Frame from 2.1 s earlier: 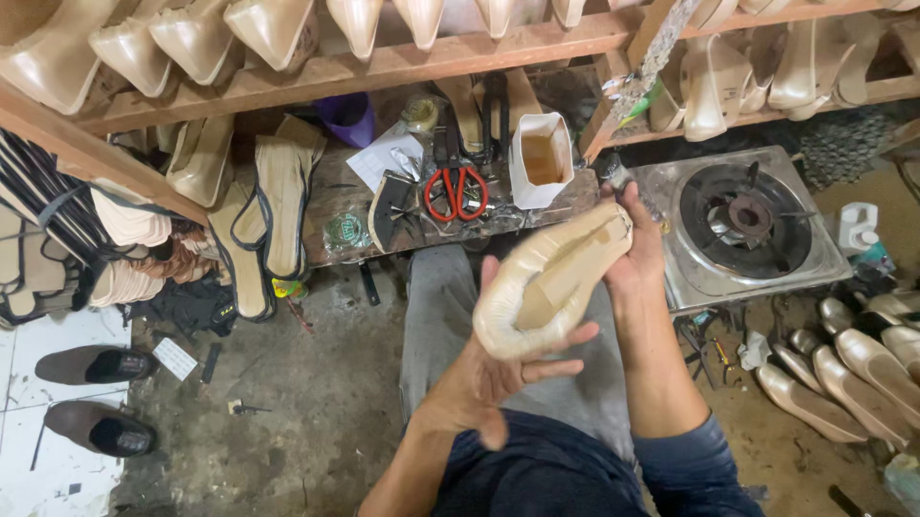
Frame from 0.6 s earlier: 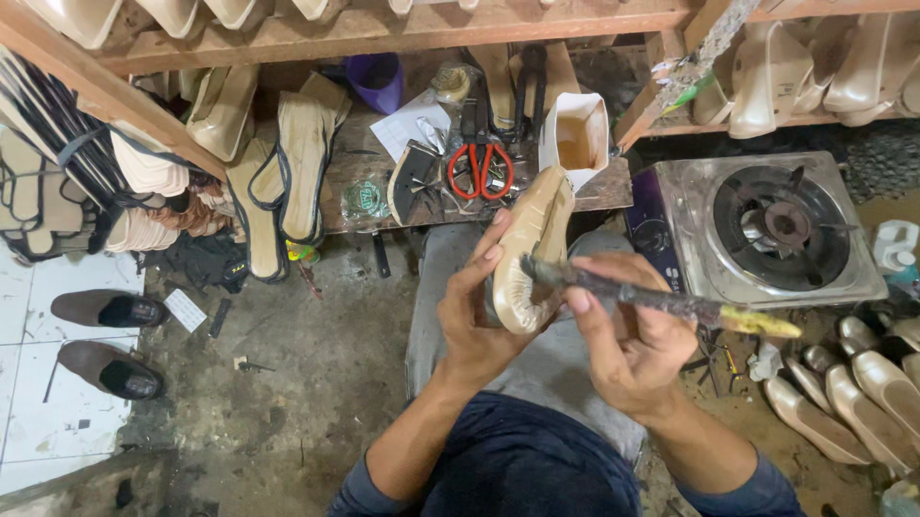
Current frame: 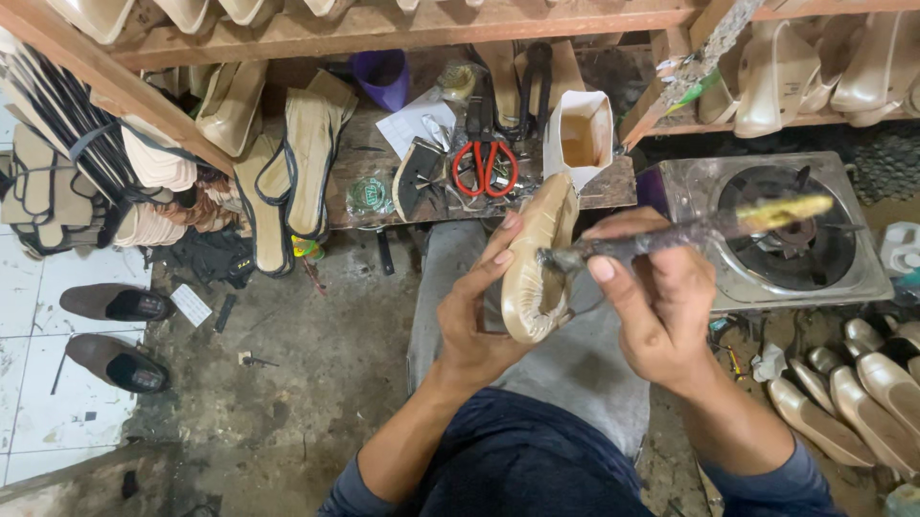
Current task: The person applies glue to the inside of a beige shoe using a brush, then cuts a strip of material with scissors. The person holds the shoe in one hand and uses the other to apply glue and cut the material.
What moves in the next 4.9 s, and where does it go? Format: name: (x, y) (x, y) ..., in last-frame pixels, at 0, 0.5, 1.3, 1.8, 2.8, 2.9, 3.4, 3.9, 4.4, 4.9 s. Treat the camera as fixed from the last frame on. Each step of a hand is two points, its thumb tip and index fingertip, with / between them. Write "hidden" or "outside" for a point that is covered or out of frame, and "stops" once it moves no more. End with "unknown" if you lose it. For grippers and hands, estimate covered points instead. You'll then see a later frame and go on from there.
beige shoe: (539, 258) (538, 258) (546, 265) (549, 269) (545, 288) (545, 290) (545, 295) (544, 297) (550, 306) (561, 331)
glue brush with yellow-tipped handle: (684, 234) (683, 286) (689, 313) (680, 346) (673, 351) (666, 363) (674, 352) (678, 373) (662, 384) (657, 389)
left hand: (572, 315)/(509, 254) (574, 310)/(511, 249) (578, 322)/(522, 251) (578, 327)/(521, 248) (576, 348)/(536, 249) (573, 348)/(534, 249) (574, 353)/(535, 248) (572, 356)/(536, 244) (568, 358)/(536, 244) (555, 356)/(540, 258)
right hand: (594, 260)/(595, 238) (585, 299)/(588, 278) (594, 293)/(597, 271) (596, 307)/(596, 285) (585, 306)/(590, 288) (586, 321)/(583, 291) (595, 308)/(590, 287) (600, 342)/(589, 297) (590, 359)/(581, 304) (579, 337)/(574, 295)

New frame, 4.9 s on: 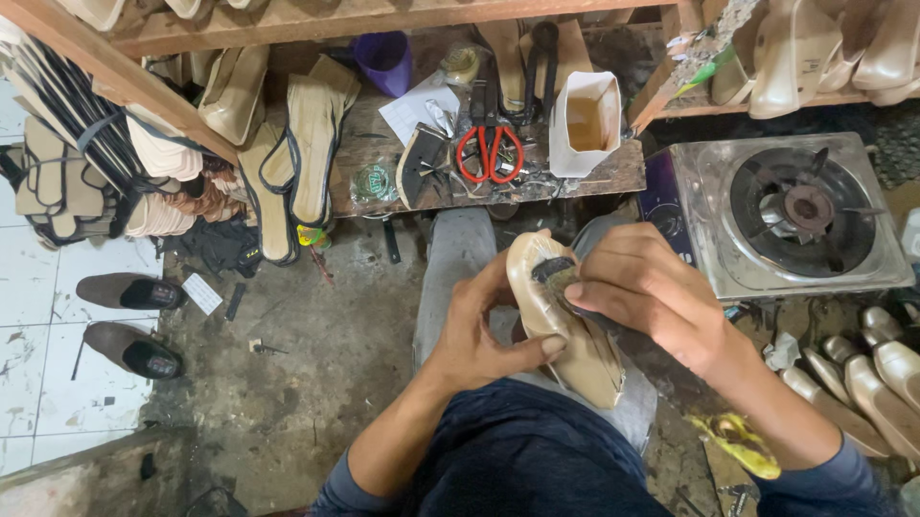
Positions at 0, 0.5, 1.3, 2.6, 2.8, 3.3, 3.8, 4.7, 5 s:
beige shoe: (565, 319) (561, 330) (550, 340) (507, 332) (525, 318) (529, 310) (521, 321) (520, 334) (522, 335)
glue brush with yellow-tipped handle: (661, 376) (658, 370) (666, 343) (619, 102) (627, 122) (664, 237) (660, 244) (644, 322) (640, 338)
left hand: (559, 344)/(544, 245) (552, 342)/(548, 252) (530, 327)/(534, 256) (448, 271)/(485, 255) (473, 253)/(494, 225) (498, 262)/(506, 207) (493, 268)/(506, 210) (488, 253)/(512, 210) (492, 252)/(516, 210)
right hand: (582, 324)/(577, 281) (582, 320)/(581, 276) (588, 310)/(577, 274) (609, 134)/(630, 126) (610, 158)/(612, 141) (585, 232)/(594, 210) (586, 235)/(585, 212) (583, 298)/(568, 254) (578, 299)/(566, 267)

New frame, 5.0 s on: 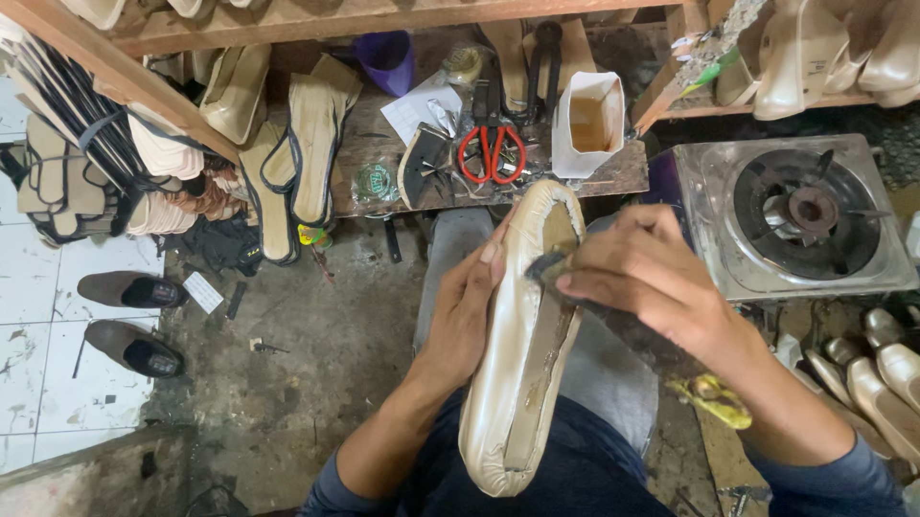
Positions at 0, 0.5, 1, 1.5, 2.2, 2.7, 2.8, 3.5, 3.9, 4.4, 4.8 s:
beige shoe: (523, 337) (523, 335) (521, 328) (519, 316) (525, 315) (524, 311) (516, 303) (524, 333) (534, 343) (513, 320) (540, 265)
glue brush with yellow-tipped handle: (643, 342) (629, 369) (620, 363) (606, 412) (657, 240) (642, 235) (581, 337) (607, 334) (614, 347) (732, 324) (715, 251)
left hand: (494, 253)/(518, 212) (495, 248)/(520, 209) (493, 244)/(520, 211) (483, 234)/(508, 202) (491, 259)/(515, 205) (482, 239)/(503, 205) (469, 233)/(493, 205) (477, 253)/(510, 222) (503, 260)/(534, 228) (484, 230)/(537, 237) (500, 183)/(558, 186)
right hand: (580, 302)/(568, 270) (587, 323)/(560, 292) (586, 332)/(563, 299) (573, 354)/(549, 325) (595, 273)/(595, 248) (579, 262)/(576, 241) (555, 314)/(545, 290) (579, 331)/(578, 313) (606, 336)/(601, 313) (633, 329)/(637, 301) (660, 252)/(702, 201)

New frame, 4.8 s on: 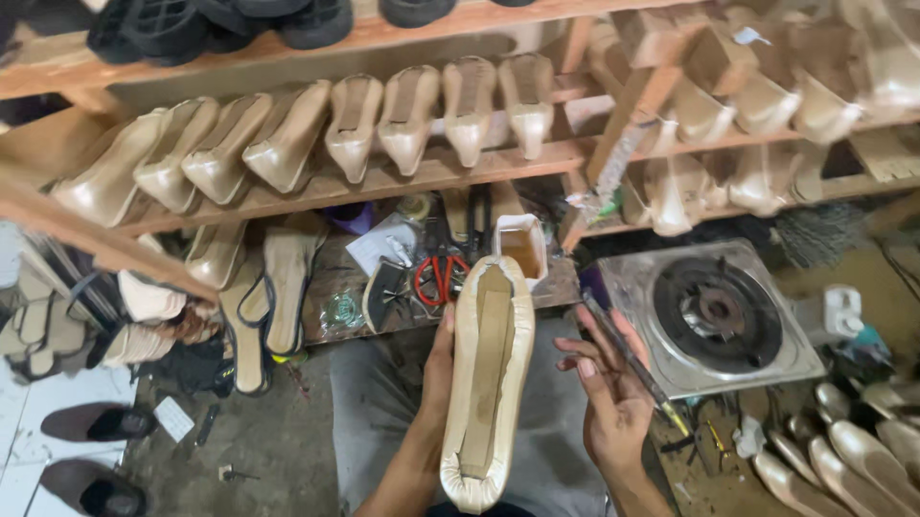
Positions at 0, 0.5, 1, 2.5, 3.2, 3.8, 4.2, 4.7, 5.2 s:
beige shoe: (489, 382) (497, 297) (477, 308) (506, 335) (451, 386) (464, 352) (476, 351) (472, 356) (468, 352)
glue brush with yellow-tipped handle: (632, 362) hidden hidden (609, 273) (529, 238) (603, 229) (584, 385) (577, 378) (559, 388)
left hand: (448, 311)/(498, 309) (437, 270)/(462, 253) (414, 286)/(433, 269) (444, 276)/(497, 256) (395, 371)/(460, 358) (419, 356)/(453, 312) (431, 371)/(447, 303) (432, 376)/(441, 306) (426, 369)/(438, 309)
right hand: (588, 365)/(616, 318) (549, 291)/(589, 234) (526, 265)/(563, 202) (582, 274)/(600, 236) (522, 253)/(534, 241) (571, 258)/(571, 249) (521, 373)/(528, 350) (517, 370)/(513, 345) (508, 369)/(505, 364)

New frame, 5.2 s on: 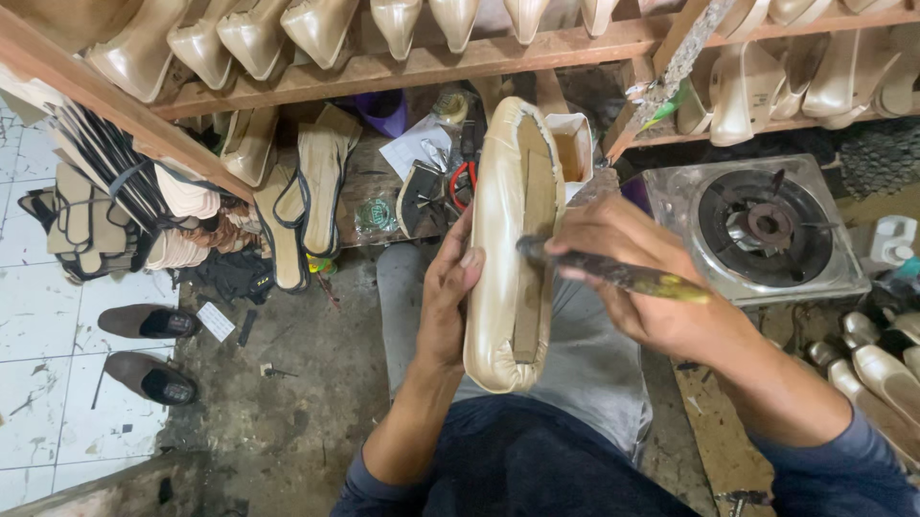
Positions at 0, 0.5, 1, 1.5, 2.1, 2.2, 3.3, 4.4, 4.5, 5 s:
beige shoe: (513, 246) (481, 267) (493, 256) (504, 240) (526, 247) (524, 248) (522, 240) (517, 230) stops
glue brush with yellow-tipped handle: (615, 270) (578, 142) (592, 136) (664, 159) (651, 206) (643, 214) (656, 229) (650, 276) (658, 271) (642, 355)
left hand: (473, 256)/(481, 205) (434, 279)/(468, 238) (454, 264)/(483, 225) (466, 258)/(481, 208) (490, 273)/(491, 208) (490, 273)/(491, 208) (489, 271)/(486, 205) (485, 263)/(476, 198) stops
right hand: (563, 251)/(560, 246) (569, 162)/(583, 150) (582, 160)/(598, 153) (598, 195)/(600, 179) (570, 226)/(576, 200) (567, 233)/(570, 203) (572, 251)/(577, 229) (573, 289)/(566, 263) (571, 279)/(569, 252) (571, 333)/(563, 313)

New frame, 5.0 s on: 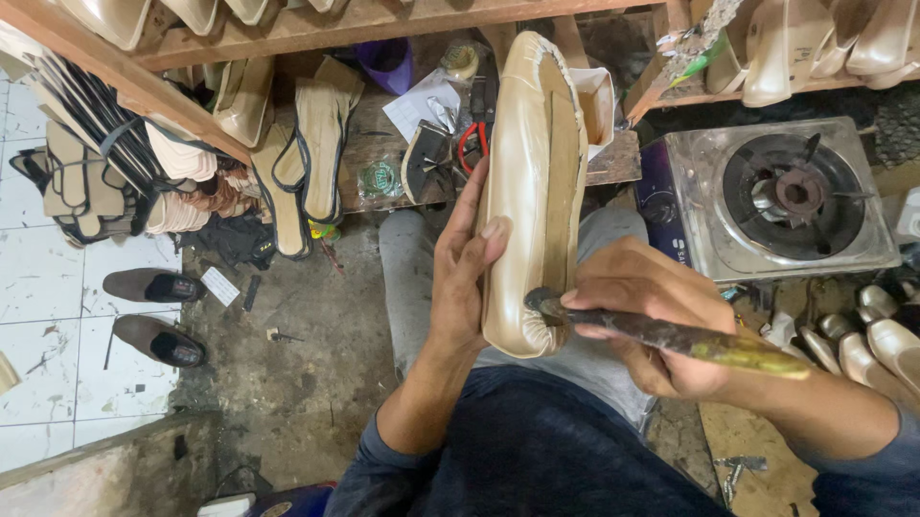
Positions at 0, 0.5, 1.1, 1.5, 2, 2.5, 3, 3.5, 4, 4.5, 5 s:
beige shoe: (533, 195) (542, 198) (558, 250) (575, 293) (582, 305) (585, 304) (507, 271) (507, 249) (523, 216) (555, 219) (560, 224)
glue brush with yellow-tipped handle: (666, 335) (669, 356) (735, 198) (732, 262) (727, 230) (738, 216) (697, 71) (605, 81) (701, 144) (696, 241) (713, 218)
left hand: (502, 231)/(488, 161) (508, 238)/(500, 163) (504, 295)/(525, 203) (514, 333)/(546, 239) (501, 299)/(565, 260) (559, 373)/(525, 295) (480, 313)/(462, 262) (490, 284)/(468, 242) (514, 257)/(494, 219) (553, 274)/(526, 242) (553, 276)/(535, 248)
right hand: (588, 309)/(582, 289) (603, 334)/(590, 316) (622, 239)/(613, 223) (653, 224)/(667, 210) (766, 243)/(717, 232) (776, 239)/(718, 219) (647, 81)/(649, 82) (592, 115)/(612, 108) (635, 185)/(636, 167) (620, 255)/(624, 234) (635, 260)/(630, 239)

